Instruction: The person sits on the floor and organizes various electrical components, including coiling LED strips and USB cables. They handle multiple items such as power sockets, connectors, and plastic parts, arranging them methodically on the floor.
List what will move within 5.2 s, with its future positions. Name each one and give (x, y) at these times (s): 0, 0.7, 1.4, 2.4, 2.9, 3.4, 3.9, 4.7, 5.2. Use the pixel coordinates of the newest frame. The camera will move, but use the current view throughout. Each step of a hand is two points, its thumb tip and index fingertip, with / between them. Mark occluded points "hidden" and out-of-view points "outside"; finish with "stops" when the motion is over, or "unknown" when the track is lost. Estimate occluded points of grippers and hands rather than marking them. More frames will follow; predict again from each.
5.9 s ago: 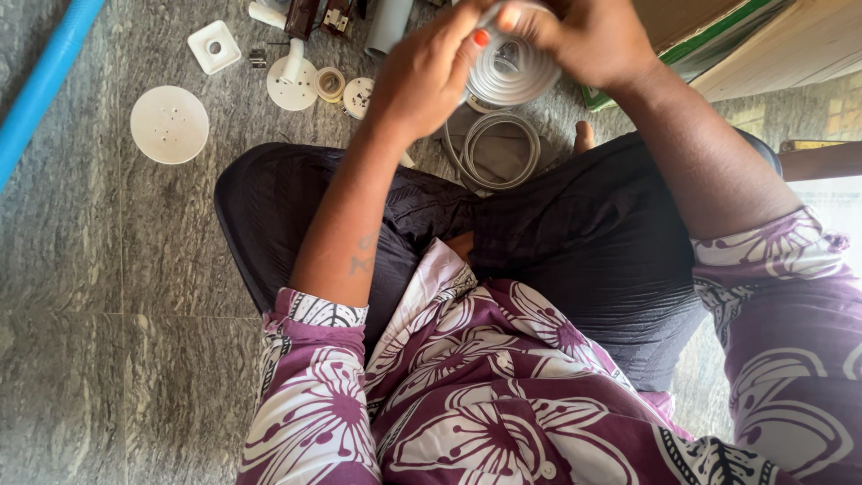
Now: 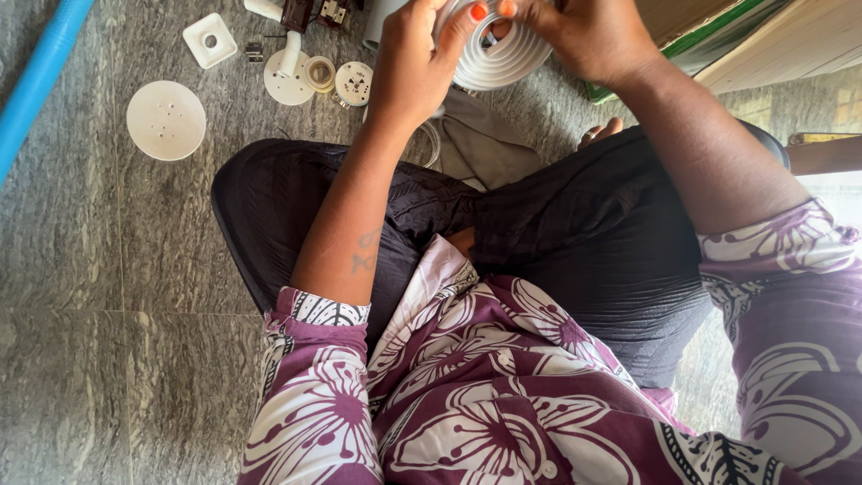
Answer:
coiled white LED strip: (496, 38) (490, 42) (483, 32) (479, 25) (475, 24) (482, 24) (482, 24) (494, 44) outside
left hand: (477, 13)/outside (470, 2)/(457, 10) outside (466, 14)/outside (459, 5)/outside (469, 13)/outside (467, 7)/outside (473, 15)/outside (506, 25)/outside
right hand: (511, 6)/(506, 5) outside outside outside outside outside outside/(529, 1) (522, 17)/outside outside

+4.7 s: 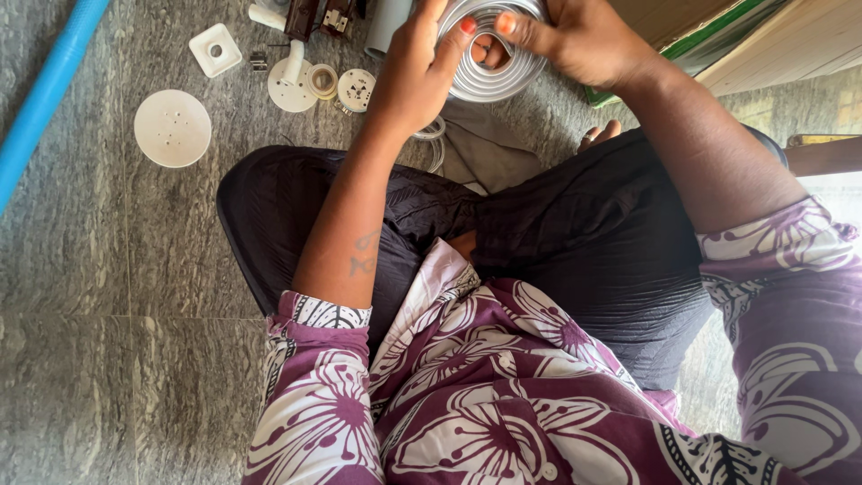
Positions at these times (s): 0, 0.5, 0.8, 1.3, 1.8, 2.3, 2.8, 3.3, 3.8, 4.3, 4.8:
coiled white LED strip: (492, 50) outside (490, 2) (501, 21) (495, 11) (498, 42) (458, 9) (447, 18) (434, 32) (446, 35) (476, 36)
left hand: (470, 22)/outside (502, 32)/outside (470, 21)/outside (489, 48)/outside (466, 16)/outside (487, 49)/outside outside outside (431, 6)/(431, 0) (447, 15)/outside (464, 44)/outside
right hand: (518, 24)/outside outside outside outside outside (506, 18)/(500, 24) outside (490, 50)/(485, 50) outside/(537, 11) (507, 28)/outside (507, 20)/(493, 9)

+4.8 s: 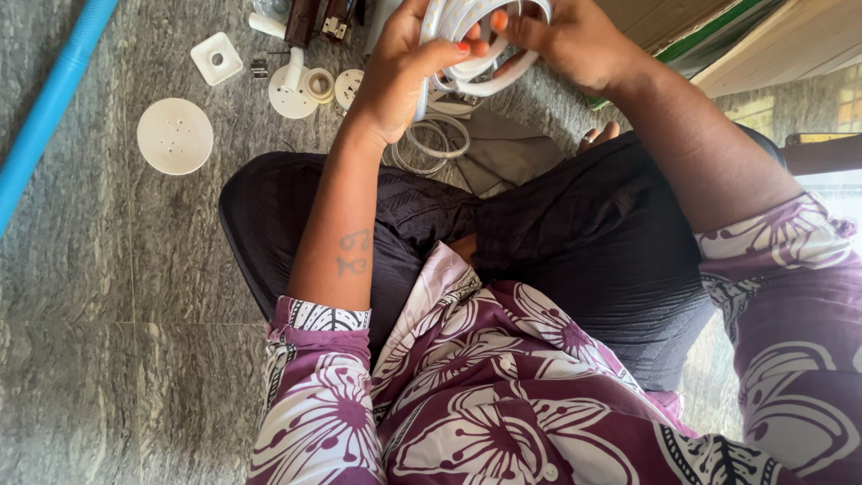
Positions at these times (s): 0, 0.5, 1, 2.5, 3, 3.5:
coiled white LED strip: (471, 40) (477, 39) (477, 58) (490, 56) (496, 62) (502, 71)
left hand: (460, 49)/(474, 5) (467, 37)/outside (460, 17)/(460, 7) (505, 62)/outside (497, 37)/(487, 4) (513, 43)/(504, 16)
right hand: (503, 24)/(489, 13) outside/(502, 4) (496, 33)/(491, 16) (493, 44)/(493, 6) (493, 26)/(502, 10) (510, 32)/(504, 6)

